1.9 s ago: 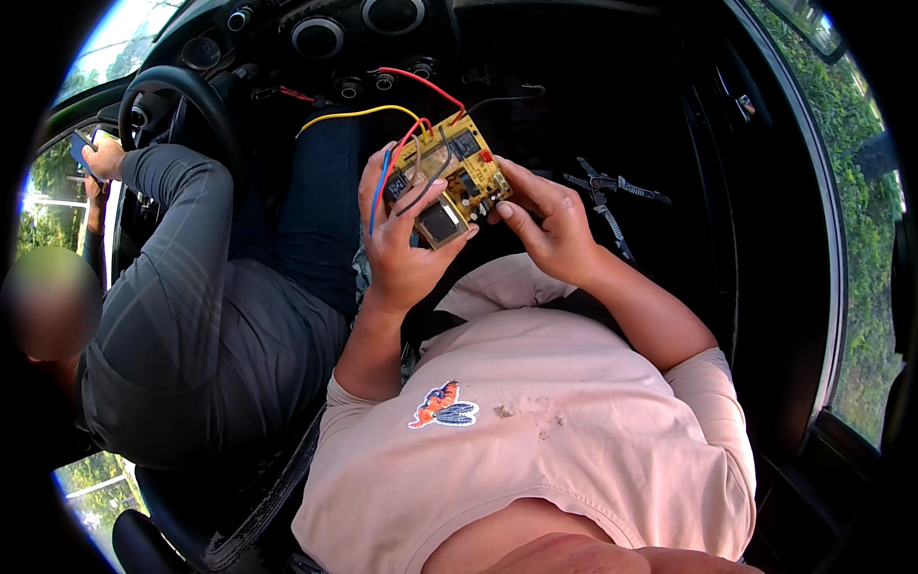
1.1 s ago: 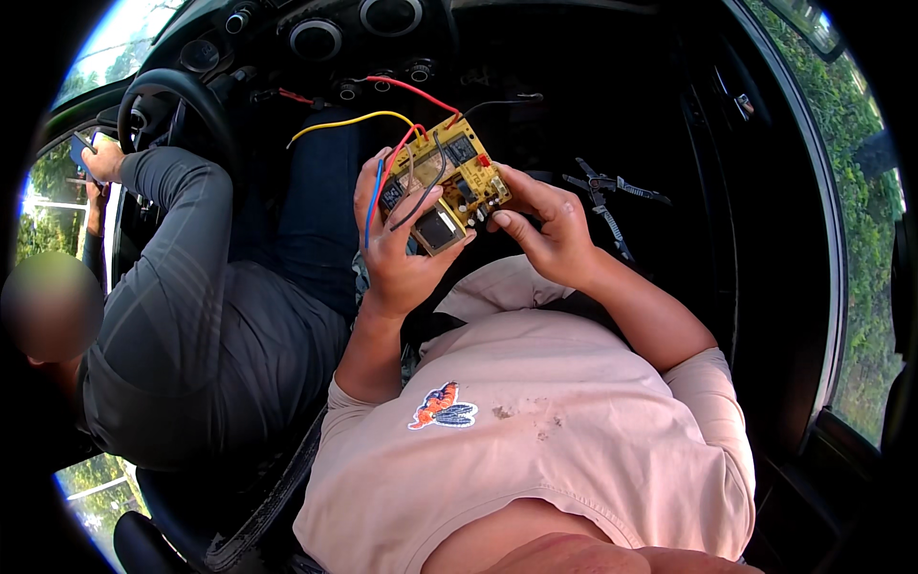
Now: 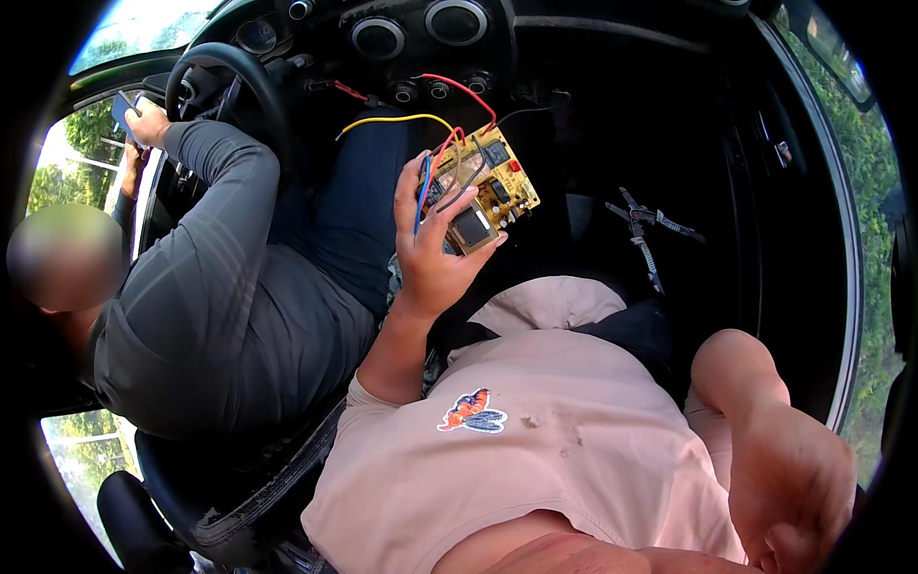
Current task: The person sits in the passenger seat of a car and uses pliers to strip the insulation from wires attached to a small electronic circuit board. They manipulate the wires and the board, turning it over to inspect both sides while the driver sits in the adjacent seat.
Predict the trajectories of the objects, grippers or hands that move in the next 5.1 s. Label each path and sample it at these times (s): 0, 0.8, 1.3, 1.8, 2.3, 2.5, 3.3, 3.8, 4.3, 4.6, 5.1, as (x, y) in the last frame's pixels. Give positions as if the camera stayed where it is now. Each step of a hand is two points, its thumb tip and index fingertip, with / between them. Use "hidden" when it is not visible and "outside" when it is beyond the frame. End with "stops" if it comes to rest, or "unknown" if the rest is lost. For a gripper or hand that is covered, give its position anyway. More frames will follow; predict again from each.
yellow and green circuit board with wires: (478, 188) (473, 186) (473, 187) (475, 185) (483, 188) (486, 189) (486, 194) (490, 195) (492, 195) (497, 198) (501, 205)
left hand: (494, 234)/(470, 194) (490, 233)/(467, 192) (488, 232)/(465, 193) (492, 233)/(468, 194) (503, 229)/(486, 192) (504, 227)/(491, 194) (501, 237)/(475, 193) (506, 243)/(483, 198) (509, 242)/(486, 200) (509, 239)/(499, 209) (514, 247)/(507, 213)

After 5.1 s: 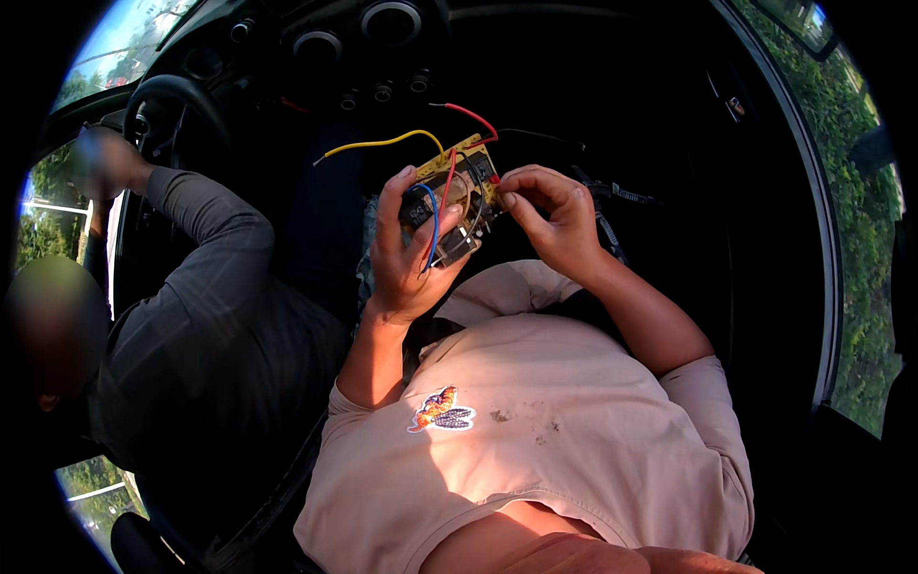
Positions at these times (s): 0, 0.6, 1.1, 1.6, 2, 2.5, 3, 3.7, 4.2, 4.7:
yellow and green circuit board with wires: (452, 198) (457, 199) (470, 193) (479, 194) (483, 199) (488, 195) (473, 200) (459, 192) (452, 190) (441, 177)
left hand: (471, 238)/(457, 204) (472, 245)/(459, 201) (492, 233)/(465, 196) (497, 228)/(468, 194) (487, 222)/(475, 191) (494, 216)/(484, 187) (479, 215)/(469, 186) (465, 215)/(454, 188) (462, 213)/(445, 183) (457, 214)/(427, 177)
right hand: (506, 199)/(502, 189) (500, 202)/(500, 200) (501, 194)/(504, 191) (502, 191)/(503, 191) (498, 192)/(499, 192) (508, 187)/(505, 182) (494, 185)/(488, 177) (479, 189)/(473, 181) (479, 184)/(470, 174) (483, 188)/(473, 166)

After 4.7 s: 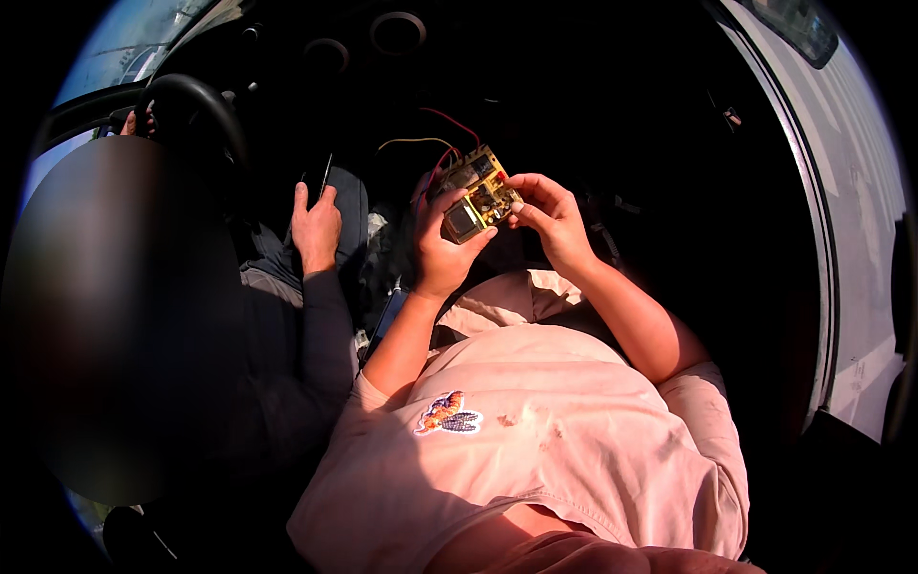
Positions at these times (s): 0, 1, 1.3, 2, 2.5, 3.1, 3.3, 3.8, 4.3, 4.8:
yellow and green circuit board with wires: (475, 192) (483, 187) (479, 184) (478, 183) (480, 181) (422, 172) (431, 166) (425, 173) (428, 165) (451, 175)
metal wire-stripping pliers: (598, 205) hidden hidden hidden hidden hidden hidden hidden hidden (604, 174)
left hand: (487, 230)/(461, 192) (492, 230)/(464, 187) (488, 236)/(459, 191) (495, 228)/(466, 183) (501, 227)/(465, 181) (382, 186)/(437, 160) (389, 180)/(449, 149) (389, 185)/(448, 154) (380, 179)/(453, 148) (403, 178)/(471, 164)
right hand: (514, 203)/(505, 184) (528, 202)/(519, 182) (524, 201)/(516, 182) (526, 202)/(517, 178) (527, 207)/(519, 175) (593, 233)/(610, 197) (598, 249)/(619, 193) (601, 250)/(612, 202) (602, 245)/(621, 194) (597, 216)/(616, 166)

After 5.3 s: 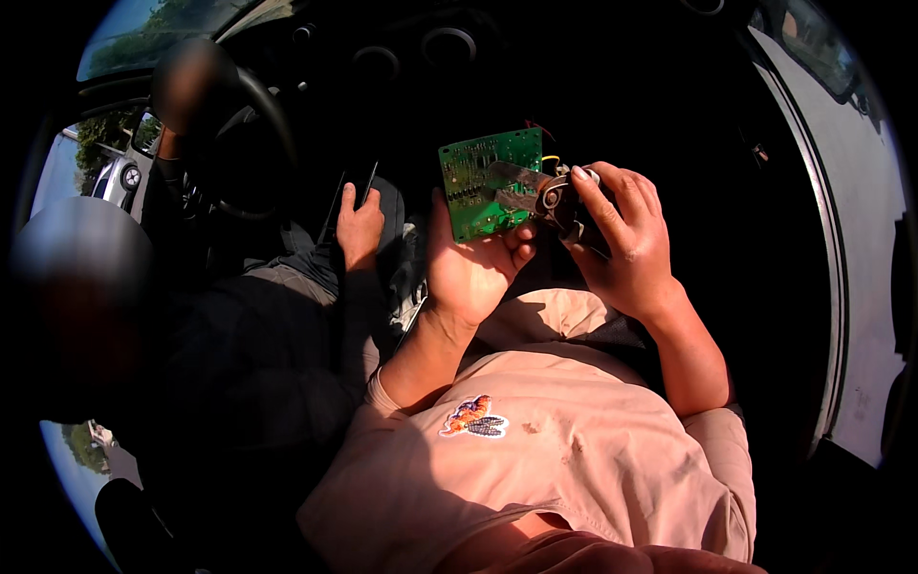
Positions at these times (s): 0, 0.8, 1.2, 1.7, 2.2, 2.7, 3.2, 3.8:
yellow and green circuit board with wires: (492, 182) (503, 194) (488, 191) (478, 188) (485, 188) (485, 228) (499, 241) (518, 243)
metal wire-stripping pliers: (552, 198) (551, 196) (572, 183) (531, 226) (525, 225) (525, 261) (537, 274) (558, 272)
left hand: (431, 192)/(502, 182) (439, 199)/(514, 192) (428, 198)/(506, 185) (428, 194)/(505, 173) (432, 198)/(508, 180) (432, 229)/(498, 224) (448, 239)/(509, 240) (460, 235)/(517, 241)
right hand: (579, 235)/(573, 170) (586, 229)/(574, 179) (572, 248)/(591, 170) (550, 268)/(547, 207) (554, 259)/(544, 208) (552, 299)/(546, 251) (565, 307)/(559, 265) (584, 304)/(578, 260)

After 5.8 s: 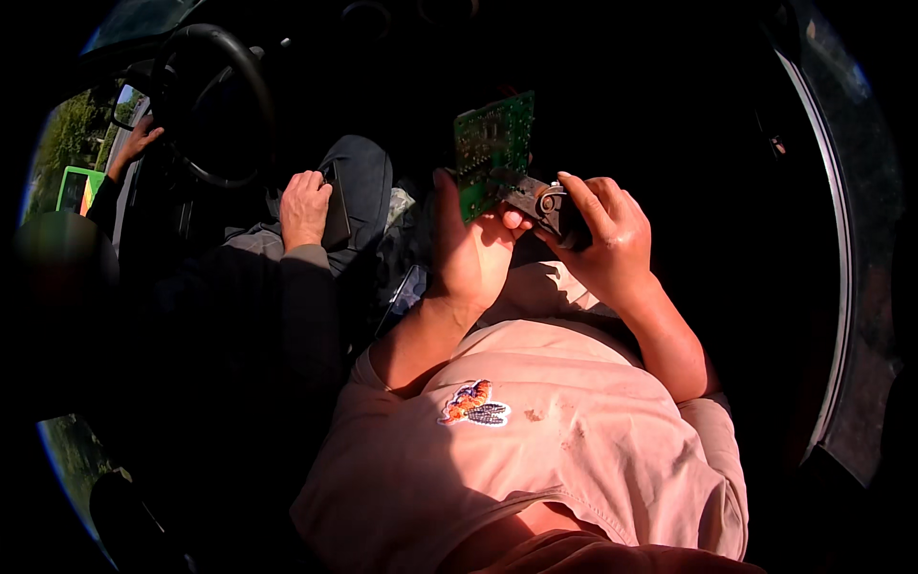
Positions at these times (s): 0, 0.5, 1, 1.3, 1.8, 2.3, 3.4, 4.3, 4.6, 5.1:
yellow and green circuit board with wires: (493, 154) (450, 177) (462, 180) (444, 166) (468, 178) (464, 171) (457, 153) (458, 142) stops
metal wire-stripping pliers: (548, 204) (512, 226) (515, 218) (507, 208) (522, 216) (515, 219) (496, 195) (497, 183) (502, 177) (503, 175)
left hand: (426, 171)/(502, 161) (391, 200)/(460, 192) (416, 192)/(466, 188) (434, 188)/(436, 174) (411, 179)/(483, 170) (414, 182)/(493, 165) (415, 169)/(486, 152) (406, 155)/(479, 141) (411, 153)/(482, 135) (412, 149)/(481, 131)
right hand: (551, 231)/(562, 177) (523, 254)/(526, 202) (542, 249)/(537, 198) (545, 228)/(530, 186) (523, 255)/(535, 193) (526, 253)/(529, 197) (520, 238)/(515, 174) (510, 214)/(511, 156) (523, 210)/(513, 150) (526, 208)/(513, 149)

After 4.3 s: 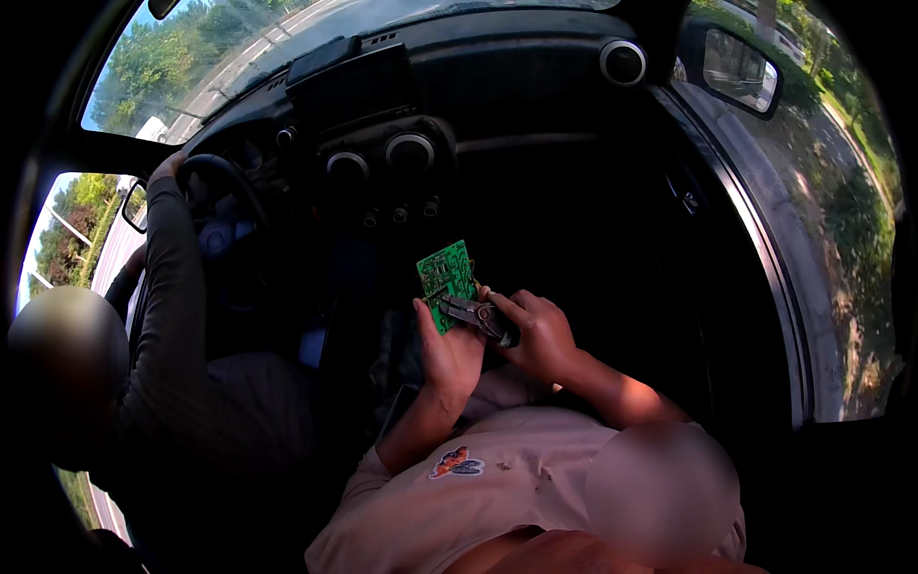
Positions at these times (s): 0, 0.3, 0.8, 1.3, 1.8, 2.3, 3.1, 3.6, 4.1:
metal wire-stripping pliers: (483, 316) (486, 310) (487, 307) (486, 310) (481, 310) (486, 309) (498, 306) (536, 278) (530, 280)
left hand: (411, 302)/(465, 280) (414, 301)/(467, 277) (415, 297)/(465, 273) (412, 295)/(467, 275) (416, 300)/(465, 275) (414, 296)/(470, 277) (411, 289)/(470, 270) (397, 290)/(452, 263) (405, 288)/(462, 265)
right hand: (497, 337)/(491, 293) (506, 332)/(492, 289) (508, 330)/(492, 287) (500, 332)/(489, 288) (502, 332)/(487, 289) (493, 337)/(488, 283) (497, 333)/(495, 283) (515, 315)/(526, 267) (505, 320)/(516, 268)

